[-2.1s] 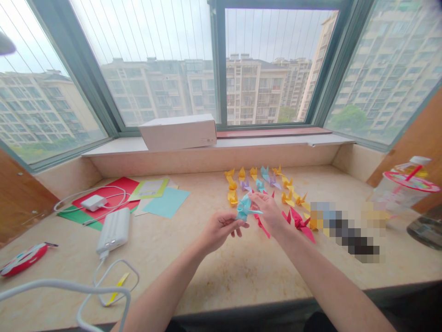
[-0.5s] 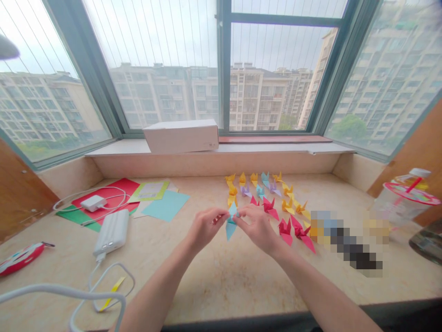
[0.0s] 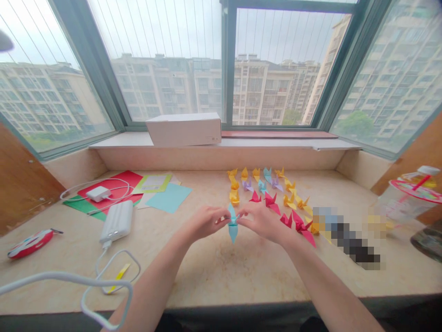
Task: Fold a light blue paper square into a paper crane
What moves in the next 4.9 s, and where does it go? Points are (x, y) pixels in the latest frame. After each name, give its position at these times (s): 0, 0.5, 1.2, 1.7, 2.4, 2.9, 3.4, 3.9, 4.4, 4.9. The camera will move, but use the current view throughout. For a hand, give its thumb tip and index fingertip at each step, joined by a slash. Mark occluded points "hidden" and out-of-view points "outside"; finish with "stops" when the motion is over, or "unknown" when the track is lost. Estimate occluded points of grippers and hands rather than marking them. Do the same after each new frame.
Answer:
left hand: (228, 222)/(229, 223) (233, 224)/(235, 226) (235, 222)/(236, 219) (217, 200)/(218, 208) (199, 240)/(188, 256) (193, 241)/(185, 258) (193, 241)/(187, 257) (196, 244)/(191, 259) (231, 213)/(222, 223) (233, 208)/(240, 203)
right hand: (237, 221)/(236, 219) (249, 198)/(245, 200) (251, 196)/(247, 201) (277, 217)/(269, 218) (290, 249)/(295, 265) (293, 246)/(297, 262) (295, 248)/(299, 264) (295, 247)/(299, 263) (270, 206)/(269, 216) (260, 198)/(259, 205)

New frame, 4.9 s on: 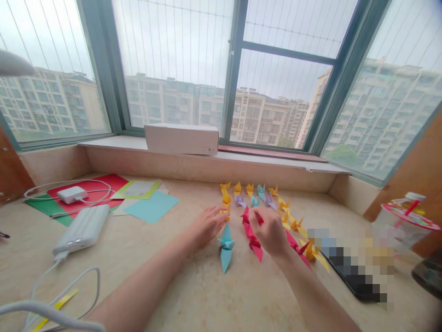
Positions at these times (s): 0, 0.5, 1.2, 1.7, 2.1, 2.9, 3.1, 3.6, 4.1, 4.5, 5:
light blue paper crane: (227, 244) (227, 244) (230, 228) (232, 217) (234, 216) (235, 220) (236, 220) (236, 220) (232, 216) (228, 221) (227, 218)
left hand: (223, 223)/(231, 218) (223, 221)/(227, 219) (227, 228)/(226, 231) (232, 220)/(225, 215) (233, 221)/(226, 217) (235, 223)/(233, 218) (235, 223)/(233, 217) (236, 225)/(233, 220) (231, 220)/(229, 213) (228, 215)/(227, 211) (221, 206)/(217, 198)
right hand: (253, 213)/(252, 221) (250, 216)/(251, 220) (238, 225)/(239, 223) (242, 222)/(245, 226) (238, 231)/(235, 230) (242, 219)/(240, 220) (244, 218)/(242, 218) (239, 223)/(239, 222) (235, 224)/(234, 214) (237, 225)/(236, 210) (236, 223)/(233, 223)

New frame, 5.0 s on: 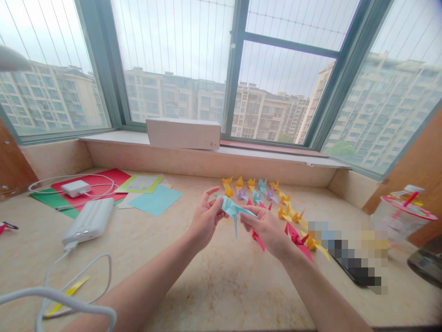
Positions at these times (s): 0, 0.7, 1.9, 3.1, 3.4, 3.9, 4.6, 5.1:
light blue paper crane: (231, 209) (234, 209) (237, 209) (241, 205) (241, 204) (242, 205) (241, 205) (235, 208)
left hand: (225, 198)/(221, 190) (241, 215)/(226, 189) (242, 217)/(239, 209) (237, 210)/(237, 213) (238, 209)/(237, 213) (238, 208)/(238, 213) (238, 210)/(238, 214) (241, 218)/(238, 206)
right hand: (240, 213)/(237, 214) (249, 203)/(245, 205) (241, 216)/(240, 215) (248, 203)/(247, 206) (251, 201)/(250, 204) (253, 200)/(251, 200) (250, 204)/(245, 202) (246, 206)/(241, 205)

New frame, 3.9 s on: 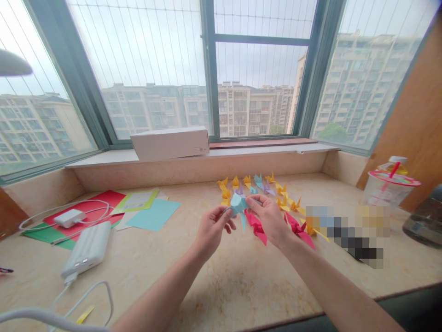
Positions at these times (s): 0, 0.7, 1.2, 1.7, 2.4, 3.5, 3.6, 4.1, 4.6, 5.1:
light blue paper crane: (238, 205) (236, 205) (232, 209) (233, 207) (236, 218) (240, 199) (239, 199) (239, 202) (233, 206) (235, 199)
left hand: (234, 210)/(235, 214) (233, 211)/(235, 215) (238, 218)/(235, 207) (233, 211)/(236, 209) (240, 225)/(240, 229) (228, 214)/(230, 201) (227, 211)/(230, 200) (233, 210)/(233, 211) (232, 213)/(232, 213) (223, 205)/(230, 207)
right hand: (247, 198)/(246, 199) (245, 203)/(240, 202) (241, 205)/(238, 205) (242, 205)/(242, 206) (237, 215)/(236, 218) (255, 197)/(249, 200) (253, 197)/(250, 200) (246, 204)/(244, 207) (244, 212)/(238, 210) (256, 195)/(255, 203)

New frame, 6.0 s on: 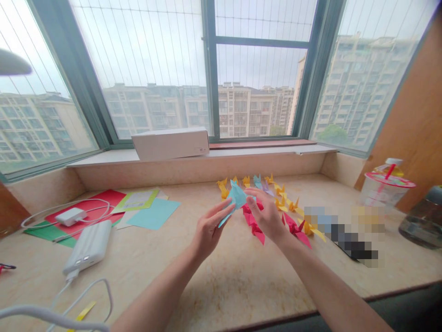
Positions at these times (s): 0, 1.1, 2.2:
light blue paper crane: (236, 197) (235, 214) (240, 212)
left hand: (227, 218)/(235, 207) (232, 213)/(239, 215) (236, 217)/(233, 217)
right hand: (248, 199)/(243, 196) (241, 212)/(243, 210) (249, 200)/(249, 196)

